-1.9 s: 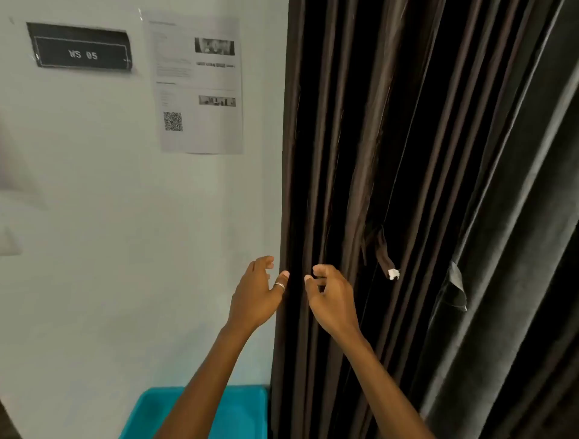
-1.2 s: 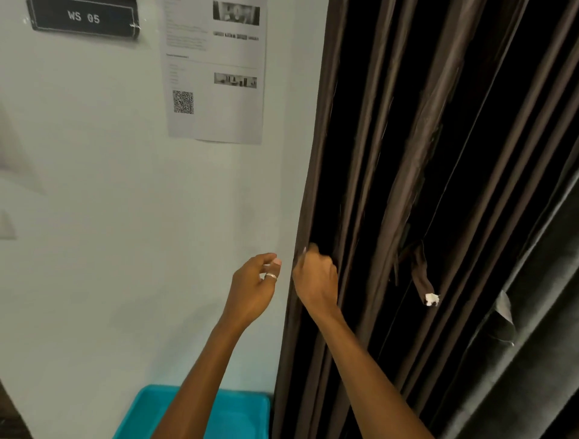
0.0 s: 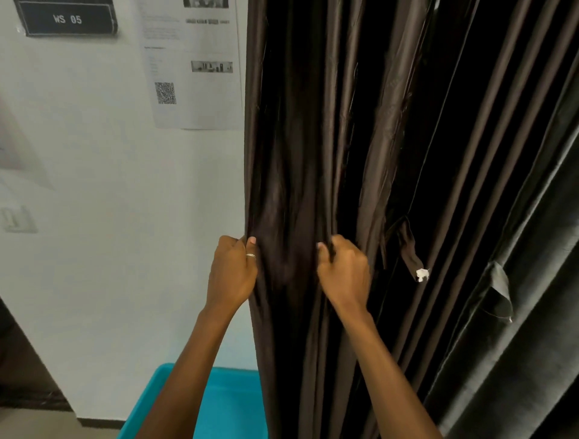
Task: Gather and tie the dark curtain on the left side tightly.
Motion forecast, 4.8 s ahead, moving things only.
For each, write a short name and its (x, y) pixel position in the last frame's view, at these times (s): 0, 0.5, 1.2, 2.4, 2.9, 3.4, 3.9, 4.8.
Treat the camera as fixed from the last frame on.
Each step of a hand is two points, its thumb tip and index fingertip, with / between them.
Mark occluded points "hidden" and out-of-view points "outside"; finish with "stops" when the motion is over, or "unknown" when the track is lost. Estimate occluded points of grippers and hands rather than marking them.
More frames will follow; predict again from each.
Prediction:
dark brown curtain: (312, 213) (308, 210) (322, 209) (315, 212) (324, 213) (321, 213) (323, 216) (313, 214)
left hand: (252, 238)/(250, 257) (252, 241)/(252, 257) (267, 255)/(273, 268) (267, 251)/(262, 276) (295, 258)/(281, 284) (282, 249)/(274, 275) (272, 247)/(265, 275) (302, 249)/(288, 278)
right hand: (324, 243)/(330, 249) (280, 277)/(279, 269) (273, 278)/(271, 273) (311, 280)/(311, 276) (284, 277)/(282, 283) (340, 258)/(373, 248) (381, 270)/(386, 264) (293, 282)/(291, 288)

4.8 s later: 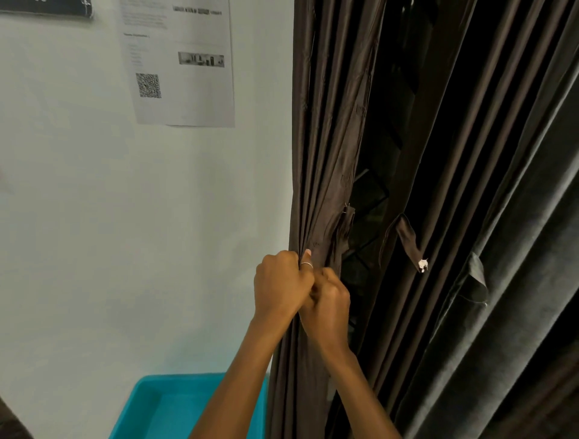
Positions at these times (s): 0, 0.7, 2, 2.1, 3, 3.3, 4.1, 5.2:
dark brown curtain: (319, 213) (320, 204) (331, 191) (329, 195) (328, 195) (331, 195) (326, 197) (332, 198)
brown fabric tie strap: (346, 231) hidden hidden hidden hidden (286, 257) (300, 205) (342, 228)
left hand: (308, 248)/(298, 278) (316, 279)/(325, 257) (335, 199)/(343, 217) (334, 206)/(333, 212) (325, 209)/(310, 203) (330, 210)/(319, 211) (289, 211)/(305, 198) (322, 225)/(336, 224)
right hand: (299, 281)/(298, 287) (321, 230)/(321, 219) (288, 258)/(333, 210) (298, 259)/(326, 208) (326, 218)/(318, 207) (331, 219)/(323, 210) (328, 220)/(317, 215) (350, 219)/(353, 206)

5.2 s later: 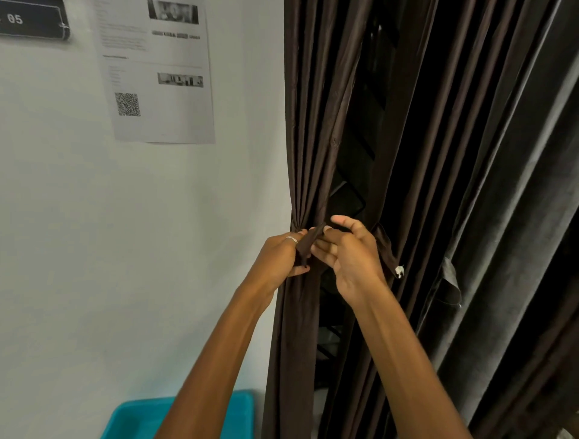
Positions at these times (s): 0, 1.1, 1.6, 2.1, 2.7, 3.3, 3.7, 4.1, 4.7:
dark brown curtain: (309, 210) (302, 207) (307, 200) (303, 191) (302, 193) (301, 198) (300, 200) (300, 206) (307, 205)
brown fabric tie strap: (309, 240) (295, 234) (307, 229) (300, 219) (300, 218) (298, 221) (300, 225) (300, 231) (304, 225)
left hand: (300, 236)/(314, 235) (298, 230)/(286, 246) (303, 221)/(305, 228) (295, 219)/(298, 226) (301, 222)/(294, 222) (301, 219)/(296, 226) (297, 215)/(292, 215) (294, 218)/(293, 215) (278, 221)/(280, 218)
right hand: (327, 230)/(329, 218) (298, 248)/(302, 222) (305, 246)/(313, 231) (312, 216)/(300, 209) (308, 215)/(304, 209) (301, 237)/(309, 234) (311, 234)/(311, 229) (313, 237)/(316, 240) (328, 232)/(337, 238)

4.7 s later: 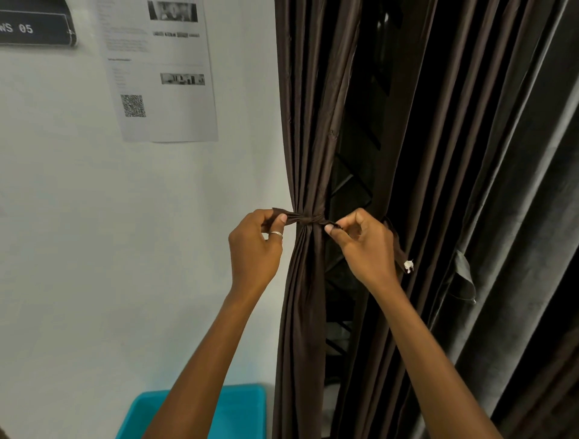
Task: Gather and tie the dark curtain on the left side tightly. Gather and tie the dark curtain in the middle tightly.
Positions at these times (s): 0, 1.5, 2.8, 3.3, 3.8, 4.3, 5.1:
dark brown curtain: (425, 217) (417, 201) (427, 201) (453, 203) (455, 202) (438, 205) (467, 207)
brown fabric tie strap: (308, 219) (299, 202) stops
left hand: (279, 216)/(281, 212) (364, 253)/(369, 245) (354, 220)/(342, 215) (392, 233)/(385, 221) (390, 222)/(387, 230) (379, 221)/(377, 230) (421, 219)/(406, 241)
right hand: (330, 226)/(338, 231) (379, 226)/(372, 221) (448, 225)/(453, 234) (394, 239)/(389, 232) (416, 242)/(409, 228) (450, 229)/(452, 225) (407, 245)/(405, 255)

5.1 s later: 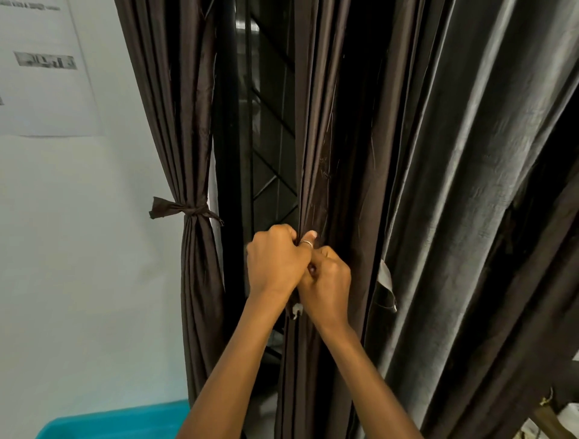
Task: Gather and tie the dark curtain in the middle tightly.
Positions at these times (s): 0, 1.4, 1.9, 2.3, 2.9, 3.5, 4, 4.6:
dark brown curtain: (339, 217) (341, 213) (347, 214) (337, 214) (330, 215) (321, 207) (322, 201) (317, 203)
left hand: (314, 228)/(297, 253) (304, 239)/(297, 261) (312, 231)/(301, 251) (301, 232)/(291, 254) (317, 235)/(302, 260) (309, 236)/(290, 255) (304, 246)/(274, 260) (294, 234)/(273, 257)
right hand: (303, 257)/(299, 268) (311, 247)/(306, 245) (309, 255)/(305, 265) (374, 230)/(422, 216) (331, 273)/(327, 261) (313, 276)/(306, 251) (334, 228)/(319, 220) (321, 230)/(330, 225)

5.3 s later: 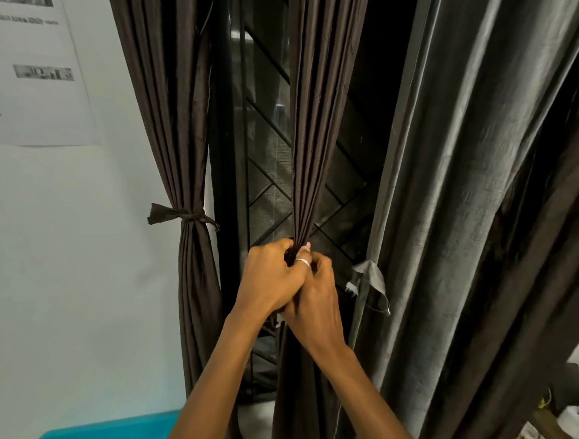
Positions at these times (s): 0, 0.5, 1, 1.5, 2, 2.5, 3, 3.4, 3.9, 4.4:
dark brown curtain: (306, 217) (297, 210) (299, 207) (299, 212) (299, 216) (296, 214) (293, 207) (290, 212) (296, 215) (295, 203)
brown tie strap with white patch: (279, 318) (279, 318) (279, 318) (279, 318) (306, 267) (299, 268) (301, 272) (311, 266) (309, 257) (304, 235)
left hand: (308, 245)/(294, 268) (303, 241)/(291, 249) (298, 244)/(305, 231) (294, 231)/(276, 246) (295, 232)/(280, 246) (300, 228)/(282, 222) (310, 241)/(291, 240) (302, 244)/(297, 255) (298, 245)/(301, 248) (290, 245)/(296, 250)
right hand: (282, 278)/(299, 247) (318, 247)/(320, 216) (321, 228)/(310, 226) (319, 251)/(317, 241) (277, 271)/(297, 248) (289, 271)/(291, 273) (288, 276)/(286, 268) (297, 274)/(298, 272) (308, 270)/(302, 272) (296, 226)/(310, 214)

